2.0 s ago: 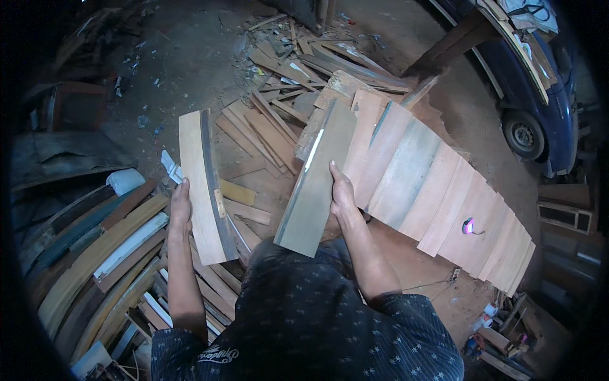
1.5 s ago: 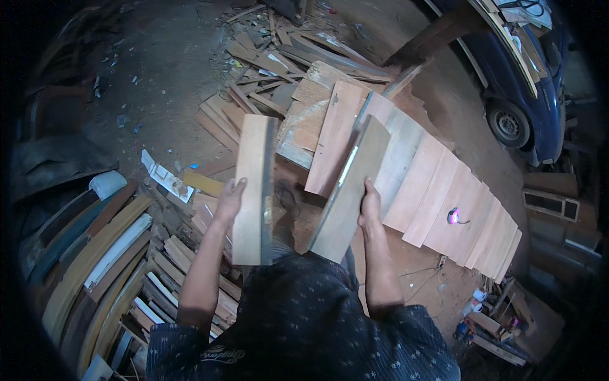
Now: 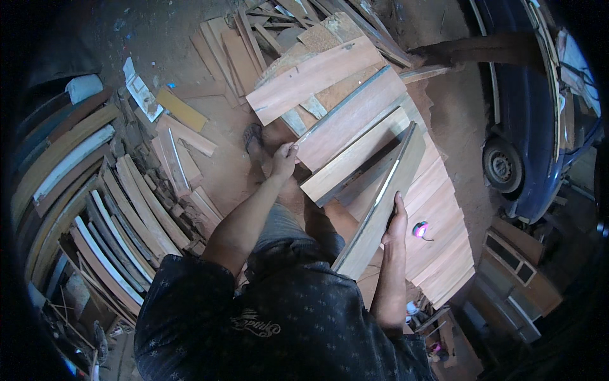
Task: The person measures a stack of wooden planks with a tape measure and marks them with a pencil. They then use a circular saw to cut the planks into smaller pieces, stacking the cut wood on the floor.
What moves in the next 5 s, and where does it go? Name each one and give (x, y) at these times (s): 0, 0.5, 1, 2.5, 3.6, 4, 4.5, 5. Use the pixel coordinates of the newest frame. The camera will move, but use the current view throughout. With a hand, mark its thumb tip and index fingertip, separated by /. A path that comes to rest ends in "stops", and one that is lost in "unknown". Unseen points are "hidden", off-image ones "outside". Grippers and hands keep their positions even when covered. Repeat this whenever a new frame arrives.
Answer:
grey plank with white edge strip: (383, 200) (383, 199) (387, 200) (417, 313) (426, 338) (454, 298) (451, 288) (447, 299)
pink plank with dark knots: (314, 79) (314, 79) (321, 73) (429, 283) (430, 345) (437, 337) (441, 308) (449, 288)
left hand: (295, 145)/(297, 144) (297, 147)/(299, 147) (289, 110)/(272, 85) (406, 304)/(396, 291) (421, 339)/(422, 334) (453, 299)/(452, 296) (450, 294)/(448, 287) (444, 306)/(442, 302)
right hand: (400, 194)/(386, 189) (398, 190)/(385, 187) (405, 192)/(388, 188) (423, 323)/(423, 311) (421, 347)/(422, 344) (436, 345)/(434, 346) (443, 316)/(441, 314) (452, 295)/(453, 291)

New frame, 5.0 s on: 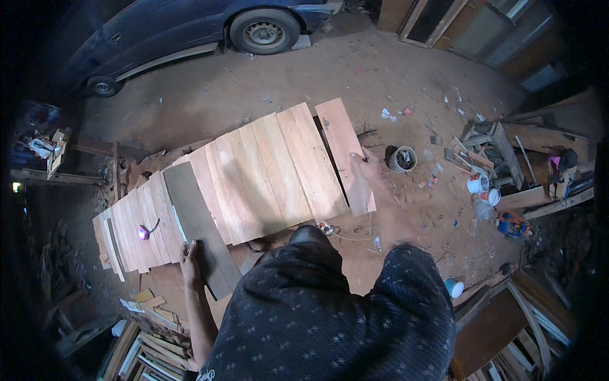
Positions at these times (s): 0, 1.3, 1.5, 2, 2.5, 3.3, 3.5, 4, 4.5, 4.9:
grey plank with white edge strip: (200, 229) (230, 193) (225, 196) (180, 266) (152, 309) (112, 297) (105, 278) (108, 249) stops
pink plank with dark knots: (346, 155) (340, 151) (337, 150) stops
pink and blue tape measure: (144, 232) (144, 232) (144, 232) (144, 232) (144, 232) (146, 235) (151, 233) (146, 258) stops
left hand: (193, 243)/(196, 241) (218, 210)/(222, 207) (217, 213)/(221, 207) (171, 286)/(180, 280) (150, 318)/(157, 317) (110, 304)/(114, 305) (102, 283)/(105, 283) (104, 256)/(106, 255) (107, 254)/(105, 252) (110, 254)/(103, 252)
right hand: (350, 155)/(355, 148) (340, 159)/(355, 150) (341, 156)/(354, 148) (256, 192)/(258, 180) (177, 240)/(180, 230) (148, 243)/(143, 226) (152, 240)/(150, 226) (145, 263)/(146, 251) stops

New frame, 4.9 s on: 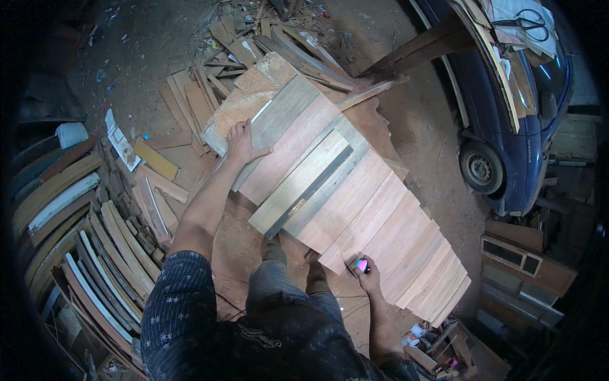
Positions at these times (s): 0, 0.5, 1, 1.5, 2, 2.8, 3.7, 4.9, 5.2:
pale plank with dark stripe: (301, 184) (307, 181) (295, 208) (284, 242) (150, 248) (266, 350) (319, 359) (250, 358) (243, 357)
grey plank with white edge strip: (274, 129) (273, 141) stops
pink and blue tape measure: (363, 265) (347, 260) (340, 252) (327, 270) (388, 292) (363, 258) (395, 300) (355, 335) (345, 330)
left hand: (267, 151)/(248, 119) (304, 202)/(288, 169) (295, 214)/(302, 204) (270, 234)/(278, 230) (147, 252)/(158, 254) (258, 352)/(262, 347) (313, 360)/(310, 353) (232, 350)/(225, 356) (233, 348)/(229, 358)
right hand: (354, 268)/(365, 256) (345, 253)/(344, 249) (330, 249)/(333, 240) (320, 274)/(321, 252) (383, 286)/(377, 283) (361, 259)/(358, 252) (394, 297)/(391, 296) (347, 327)/(347, 323) (338, 326)/(341, 319)

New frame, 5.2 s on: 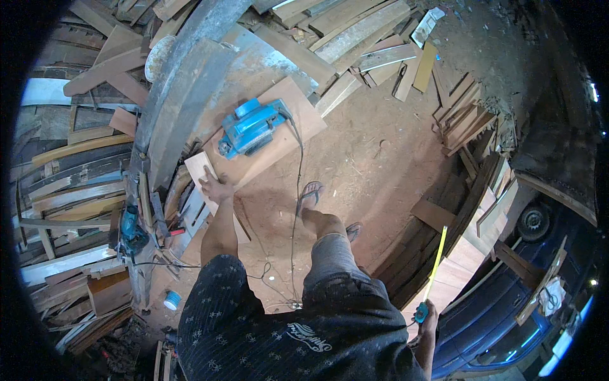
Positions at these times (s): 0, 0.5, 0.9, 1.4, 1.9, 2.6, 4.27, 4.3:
pink and blue tape measure: (421, 312) (419, 297) (418, 291) (432, 276) (408, 309) (429, 275) (453, 258) (457, 255)
left hand: (226, 174)/(201, 168) (210, 170)/(194, 159) (233, 116)/(223, 101) (475, 179)/(480, 153) (492, 218)/(497, 195) (491, 203)/(505, 197) (495, 223)/(499, 218) (494, 230)/(494, 225)
right hand: (429, 304)/(422, 302) (428, 287)/(421, 286) (427, 282)/(422, 277) (439, 275)/(436, 270) (413, 312)/(410, 307) (431, 281)/(427, 273) (453, 266)/(452, 257) (457, 263)/(457, 255)

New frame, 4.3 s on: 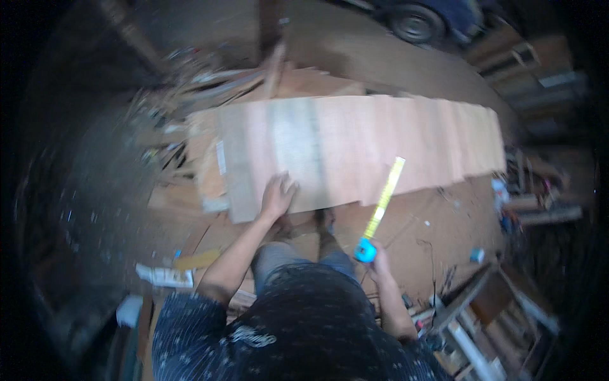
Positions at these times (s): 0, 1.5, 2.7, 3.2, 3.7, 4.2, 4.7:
pink and blue tape measure: (365, 251) (383, 193) (334, 189) (328, 190) (350, 212) (405, 217) (433, 207)
left hand: (296, 187)/(286, 179) (387, 190)/(386, 195) (338, 188)/(334, 187) (335, 192)/(327, 188) (358, 204)/(352, 207) (407, 201)/(405, 203) (385, 188)/(385, 190)
right hand: (372, 240)/(363, 242) (449, 166)/(445, 169) (445, 168)/(441, 169) (474, 174)/(469, 173) (474, 162)/(470, 161) (407, 191)/(400, 191) (428, 211)/(423, 200)

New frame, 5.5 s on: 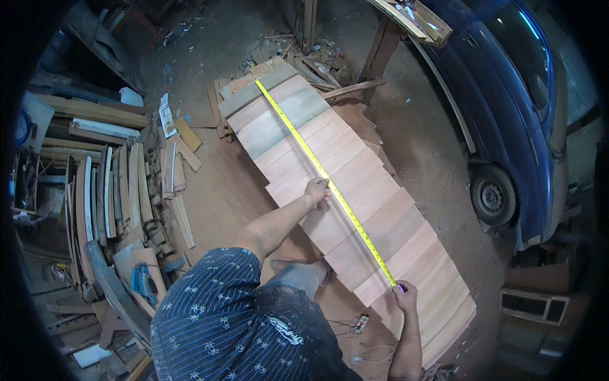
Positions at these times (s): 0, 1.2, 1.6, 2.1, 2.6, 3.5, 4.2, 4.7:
pink and blue tape measure: (401, 288) (416, 284) (457, 341) (459, 344) (460, 343) (459, 343) (442, 324) (393, 284)
left hand: (328, 179)/(330, 183) (356, 212)/(347, 198) (342, 197)/(334, 181) (352, 195)/(342, 178) (349, 195)/(340, 179) (351, 196)/(342, 179) (359, 215)/(350, 199) (309, 245)/(297, 233)
right hand: (395, 288)/(395, 283) (413, 286)/(416, 280) (453, 338)/(455, 335) (458, 344)/(458, 342) (455, 342)/(458, 342) (454, 341)/(456, 342) (436, 329)/(438, 321) (387, 288)/(388, 279)

